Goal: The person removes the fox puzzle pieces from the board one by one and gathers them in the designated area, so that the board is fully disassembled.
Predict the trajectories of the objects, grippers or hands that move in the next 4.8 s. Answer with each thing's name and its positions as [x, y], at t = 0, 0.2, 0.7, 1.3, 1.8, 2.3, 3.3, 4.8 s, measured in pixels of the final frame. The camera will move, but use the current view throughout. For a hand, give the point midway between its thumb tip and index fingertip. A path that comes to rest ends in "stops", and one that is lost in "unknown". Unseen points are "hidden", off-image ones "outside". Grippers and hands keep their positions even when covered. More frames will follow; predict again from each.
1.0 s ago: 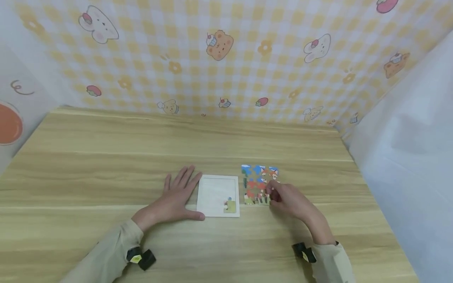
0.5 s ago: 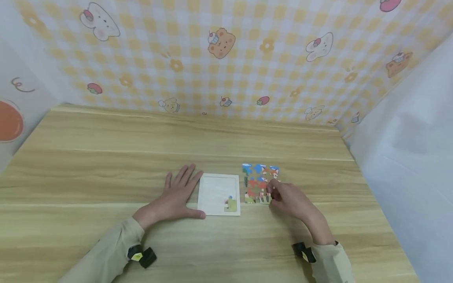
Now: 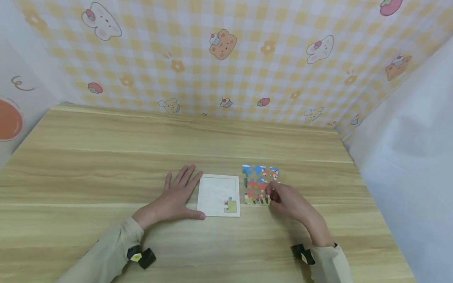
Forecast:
right hand: [269, 201] [269, 201] [269, 200] [269, 200] [269, 199] [269, 199] [271, 202] [229, 210]

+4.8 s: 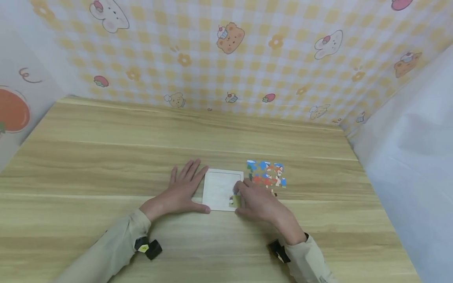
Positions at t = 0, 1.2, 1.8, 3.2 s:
yellow-green corner puzzle piece: [235, 201] [232, 203] [232, 202] [287, 195]
right hand: [234, 205] [235, 204] [233, 207] [289, 198]

